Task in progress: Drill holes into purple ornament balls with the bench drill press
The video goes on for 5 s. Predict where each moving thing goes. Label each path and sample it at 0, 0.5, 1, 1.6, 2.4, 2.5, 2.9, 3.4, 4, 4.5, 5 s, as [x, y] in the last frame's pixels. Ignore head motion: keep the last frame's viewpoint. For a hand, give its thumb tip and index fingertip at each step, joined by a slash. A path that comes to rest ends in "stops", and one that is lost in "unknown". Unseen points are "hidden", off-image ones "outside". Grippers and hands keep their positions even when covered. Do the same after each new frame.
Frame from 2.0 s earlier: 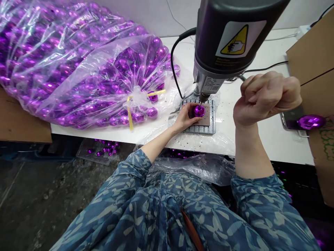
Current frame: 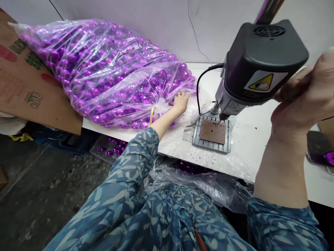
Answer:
purple ornament ball: hidden [187, 99] [189, 119] [199, 131] [201, 125] [203, 124] [210, 124] [215, 129] stops
drill press feed lever: [284, 92] hidden hidden [283, 99] [289, 95] [287, 91] [281, 90] [280, 91] [283, 102] [271, 111] [265, 114]
left hand: [186, 102]/[190, 100] [190, 98]/[189, 98] [185, 108]/[189, 117] [194, 127]/[197, 126] [202, 124]/[199, 120] [204, 124]/[200, 119] [211, 127]/[207, 117] [217, 136]/[213, 124] stops

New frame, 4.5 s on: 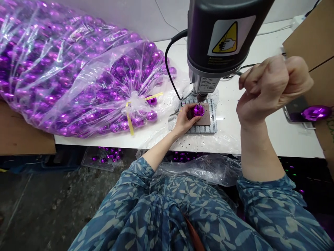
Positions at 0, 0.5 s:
drill press feed lever: [245, 77] [241, 82]
right hand: [279, 59]/[259, 92] [254, 87]/[248, 105]

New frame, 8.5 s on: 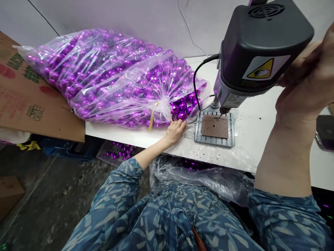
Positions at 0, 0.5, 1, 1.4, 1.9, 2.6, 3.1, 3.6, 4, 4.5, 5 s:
purple ornament ball: [182, 116] [181, 114] [187, 118] [193, 117] [195, 118] [198, 119] [205, 118] [212, 120] [216, 123] stops
drill press feed lever: hidden [285, 79] [282, 80] [284, 81] [284, 81] [286, 83] [288, 81] [287, 82] [287, 82] [287, 82] [274, 97]
left hand: [182, 125]/[184, 122] [185, 117]/[184, 109] [182, 113]/[188, 113] [191, 112]/[191, 111] [178, 119]/[177, 108] [195, 114]/[193, 115] [205, 115]/[202, 112] [214, 124]/[211, 114] [218, 131]/[216, 119] stops

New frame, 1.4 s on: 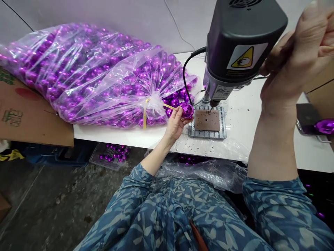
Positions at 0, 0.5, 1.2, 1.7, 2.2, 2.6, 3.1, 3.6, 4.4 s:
purple ornament ball: [186, 112] [188, 112] [191, 114] [198, 112] [205, 114] [209, 117] stops
drill press feed lever: [268, 68] [268, 68] [270, 70] [271, 68] [270, 69] [271, 69] [271, 69] [260, 85] [253, 91]
left hand: [184, 106]/[184, 106] [171, 115]/[170, 104] [188, 109]/[186, 110] [198, 110]/[195, 107] [207, 117]/[203, 108] [211, 125]/[209, 113] stops
right hand: outside/[297, 44] outside/[297, 44] outside/[298, 47] outside/[300, 45] outside/[302, 45] outside/[304, 44] outside/[302, 46] [315, 60]/[282, 91] [276, 93]/[268, 105]

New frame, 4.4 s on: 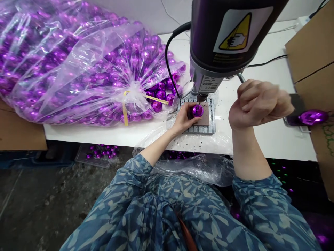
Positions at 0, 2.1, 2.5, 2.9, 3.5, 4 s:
purple ornament ball: hidden hidden hidden hidden [162, 88] [170, 103]
drill press feed lever: [244, 82] hidden [257, 29] [271, 29] [276, 29] [273, 38]
clear plastic collection bag: [193, 167] [185, 174] [190, 170] stops
left hand: [201, 118]/[196, 105] [196, 194]/[194, 195] [175, 132]/[184, 132] [165, 97]/[165, 89] [155, 85]/[158, 84] [164, 98]/[174, 99]

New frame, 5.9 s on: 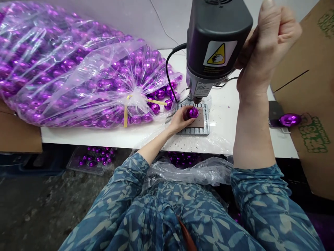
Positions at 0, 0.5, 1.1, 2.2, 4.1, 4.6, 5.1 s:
purple ornament ball: hidden hidden hidden hidden [168, 100] [177, 112] [188, 111]
drill press feed lever: [241, 63] [241, 65] [234, 78] [231, 89] [237, 69] stops
left hand: [196, 120]/[193, 109] [196, 119]/[192, 110] [196, 119]/[192, 109] [196, 120]/[192, 110] [171, 106]/[171, 96] [177, 111]/[177, 107] [190, 112]/[188, 104]
right hand: outside/[263, 36] outside/[264, 36] [275, 39]/[260, 70] [234, 95]/[243, 78] outside/[261, 47] [274, 12]/[261, 42] [277, 11]/[270, 45]

